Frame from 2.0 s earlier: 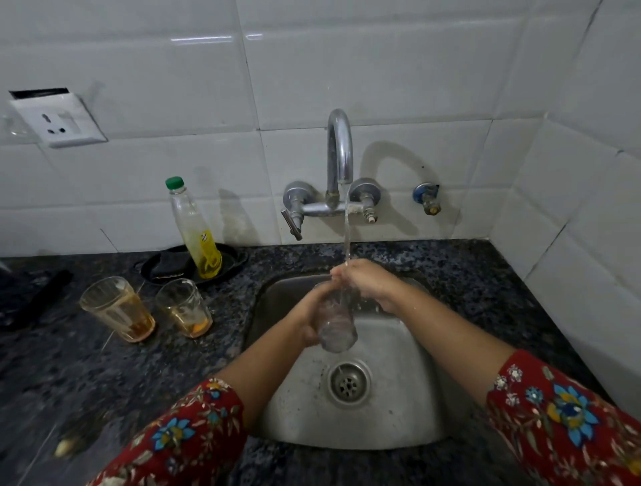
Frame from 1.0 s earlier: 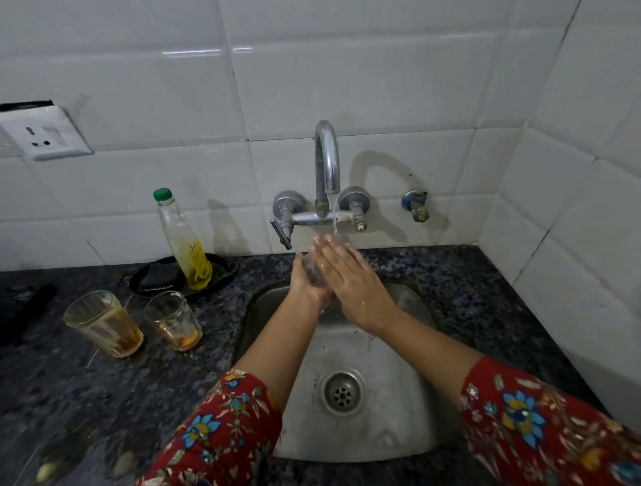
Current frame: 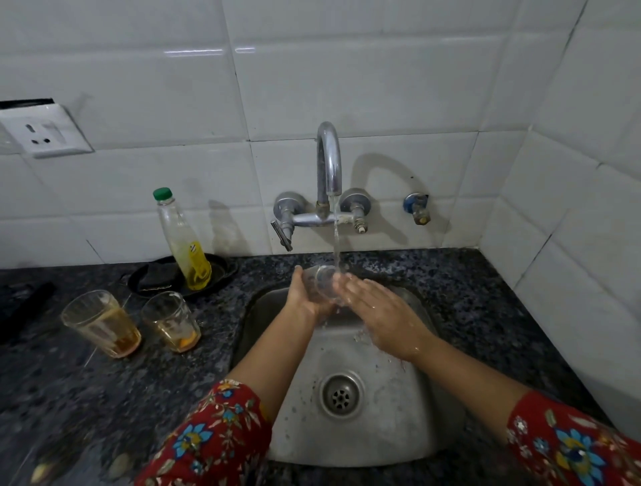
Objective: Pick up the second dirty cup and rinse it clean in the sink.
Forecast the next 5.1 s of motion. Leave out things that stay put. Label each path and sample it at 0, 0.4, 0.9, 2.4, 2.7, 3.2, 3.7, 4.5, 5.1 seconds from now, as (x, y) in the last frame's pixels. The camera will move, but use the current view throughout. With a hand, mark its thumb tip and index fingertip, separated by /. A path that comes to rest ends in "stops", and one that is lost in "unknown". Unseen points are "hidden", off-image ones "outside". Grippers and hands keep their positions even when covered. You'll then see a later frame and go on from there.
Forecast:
clear drinking glass: (324, 286) (315, 275) (334, 286) (321, 292) (348, 314) (347, 324) (341, 304) (359, 333) (367, 339)
left hand: (307, 262)/(338, 279) (332, 256)/(325, 270) (349, 270)/(345, 273) (301, 287)/(327, 293) (360, 289)/(353, 292) (322, 264)/(335, 278) (298, 238)/(268, 218) (314, 328)/(303, 309) (310, 366)/(309, 352)
right hand: (371, 312)/(338, 278) (340, 300)/(343, 275) (328, 307)/(329, 304) (305, 284)/(333, 258) (338, 350)/(353, 314) (330, 344)/(337, 314) (327, 324)/(345, 294) (357, 341)/(381, 310) (351, 360)/(371, 310)

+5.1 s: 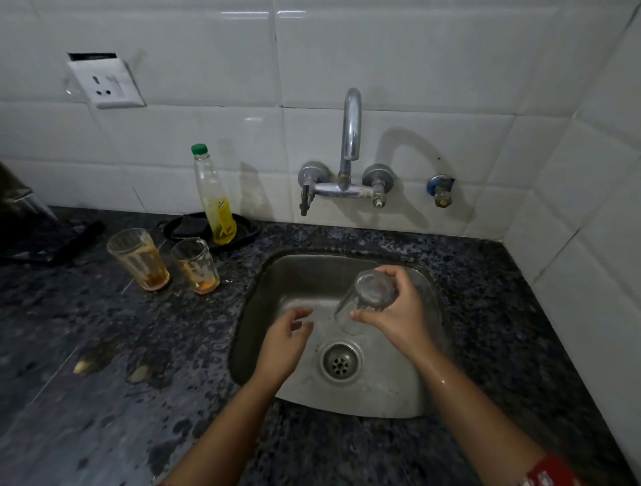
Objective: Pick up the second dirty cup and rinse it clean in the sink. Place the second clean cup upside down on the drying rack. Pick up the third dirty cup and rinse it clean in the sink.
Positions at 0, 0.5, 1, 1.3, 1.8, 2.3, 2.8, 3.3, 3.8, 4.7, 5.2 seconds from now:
clear drinking glass: (365, 301) (221, 240) (16, 211) outside outside outside outside outside outside hidden hidden
clear drinking glass: (197, 267) (197, 267) (197, 267) (197, 267) (197, 267) (197, 267) (197, 267) (197, 267) (199, 269) (350, 287) (351, 269)
left hand: (310, 319)/(311, 308) (144, 244)/(154, 232) outside outside outside outside outside/(7, 227) (110, 292)/(119, 289) (137, 292)/(148, 289) (310, 221)/(294, 214) (300, 184)/(307, 204)
right hand: (346, 316)/(372, 275) (229, 234)/(224, 244) (4, 201)/(34, 206) outside/(19, 198) outside outside/(2, 206) (28, 217)/(24, 218) (184, 292)/(216, 276) (181, 281)/(207, 259) (326, 298)/(352, 276) (329, 279)/(354, 256)

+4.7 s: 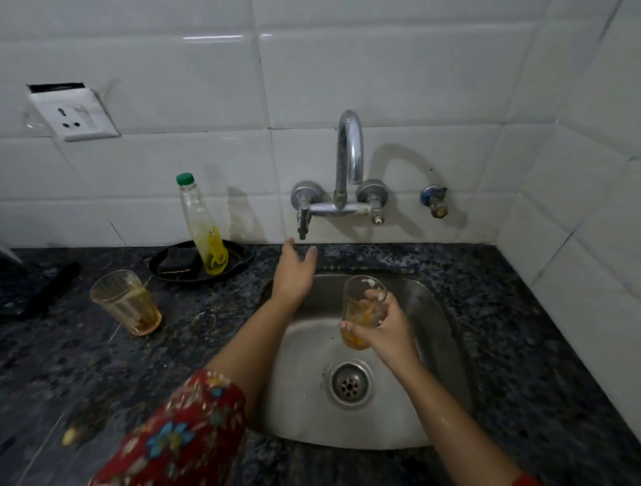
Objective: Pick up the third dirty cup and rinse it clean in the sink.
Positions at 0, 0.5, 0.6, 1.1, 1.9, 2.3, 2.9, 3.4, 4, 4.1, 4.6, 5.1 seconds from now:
clear drinking glass: (363, 313) (361, 293) (359, 292) (337, 281) (340, 291) (337, 290) (337, 295) (333, 295) (313, 323) (312, 324) (338, 295) (343, 291)
left hand: (312, 246)/(293, 239) (296, 207)/(304, 226) (293, 209)/(303, 226) (347, 312)/(345, 283) (356, 305)/(356, 284) (356, 306)/(352, 281) (351, 315)/(351, 286) (341, 323)/(348, 285) (292, 318)/(311, 292) (292, 313)/(311, 291) (347, 318)/(350, 289) (358, 305)/(357, 280)
right hand: (339, 327)/(362, 301) (339, 306)/(362, 279) (336, 306)/(360, 278) (335, 284)/(354, 253) (358, 310)/(358, 310) (353, 313)/(349, 312) (357, 311)/(354, 307) (358, 300)/(349, 306) (341, 341)/(334, 330) (349, 347)/(339, 337) (356, 305)/(347, 314) (363, 311)/(359, 314)

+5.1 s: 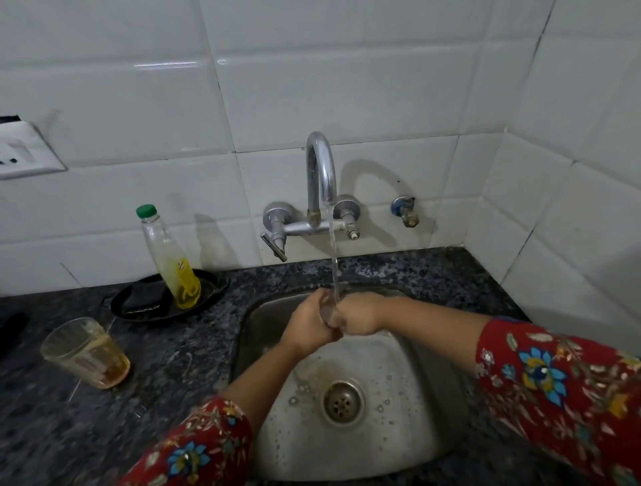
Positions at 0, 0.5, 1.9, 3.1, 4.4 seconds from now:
clear drinking glass: (327, 312) (327, 314) (297, 365) (324, 306) (326, 292)
left hand: (343, 324)/(340, 299) (341, 338)/(344, 307) (285, 378)/(286, 341) (346, 310)/(335, 294) (349, 313)/(337, 283)
right hand: (349, 330)/(345, 333) (357, 317)/(352, 322) (321, 389)/(308, 375) (321, 278)/(330, 295) (325, 261)/(329, 286)

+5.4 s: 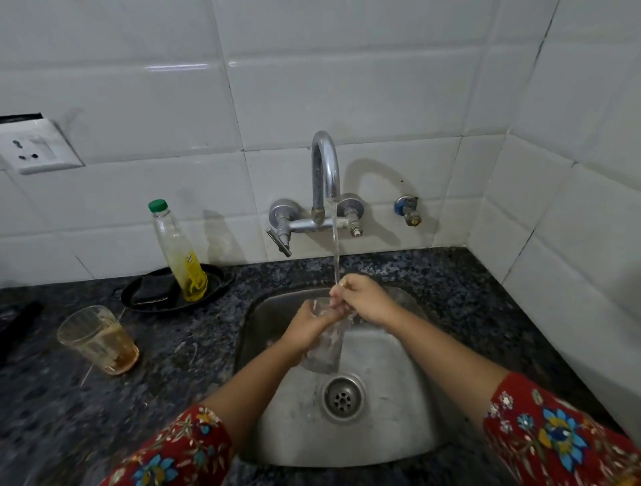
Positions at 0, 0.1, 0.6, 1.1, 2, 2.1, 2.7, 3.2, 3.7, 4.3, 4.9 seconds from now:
clear drinking glass: (325, 338) (329, 347) (321, 298) (319, 285) (339, 308) (343, 314) (345, 319) (332, 317) (322, 301) (347, 332) (337, 319)
left hand: (350, 308)/(338, 310) (337, 308)/(346, 330) (320, 289)/(342, 286) (338, 266)/(335, 279) (349, 285)/(351, 287) (343, 288)/(354, 288) (353, 307)/(339, 278) (305, 304)/(330, 323) (303, 285)/(328, 301) (359, 303)/(348, 292) (293, 247)/(267, 233)
right hand: (333, 287)/(332, 300) (331, 306)/(329, 309) (327, 282)/(320, 258) (339, 302)/(344, 283) (324, 330)/(324, 326) (333, 330)/(324, 335) (330, 337)/(332, 307) (328, 329)/(341, 305) (320, 310)/(339, 275) (324, 348)/(342, 320) (320, 337)/(332, 310)

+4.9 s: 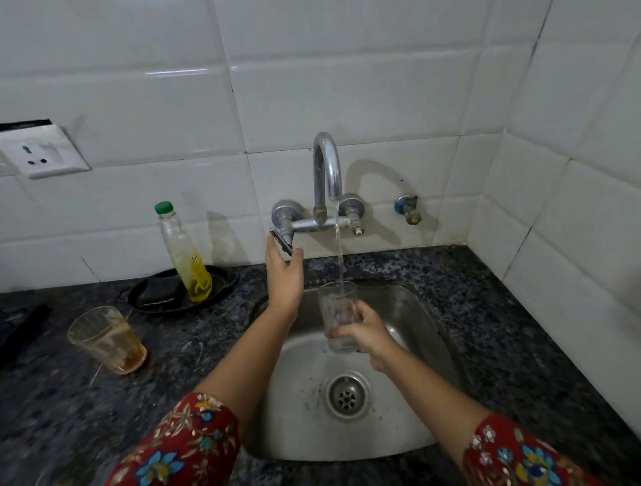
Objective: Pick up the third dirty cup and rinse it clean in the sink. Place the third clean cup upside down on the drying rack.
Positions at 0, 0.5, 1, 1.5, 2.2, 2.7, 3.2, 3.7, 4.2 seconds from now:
clear drinking glass: (340, 317) (348, 324) (365, 315) (367, 318) (232, 288) outside outside outside outside
left hand: (297, 247)/(271, 233) (309, 254)/(288, 232) (337, 320)/(340, 314) (347, 328)/(349, 322) (159, 287)/(161, 273) outside outside outside outside
right hand: (325, 334)/(336, 308) (342, 339)/(348, 319) (353, 312)/(379, 284) (343, 332)/(370, 285) (248, 274)/(236, 291) outside/(14, 270) outside outside outside

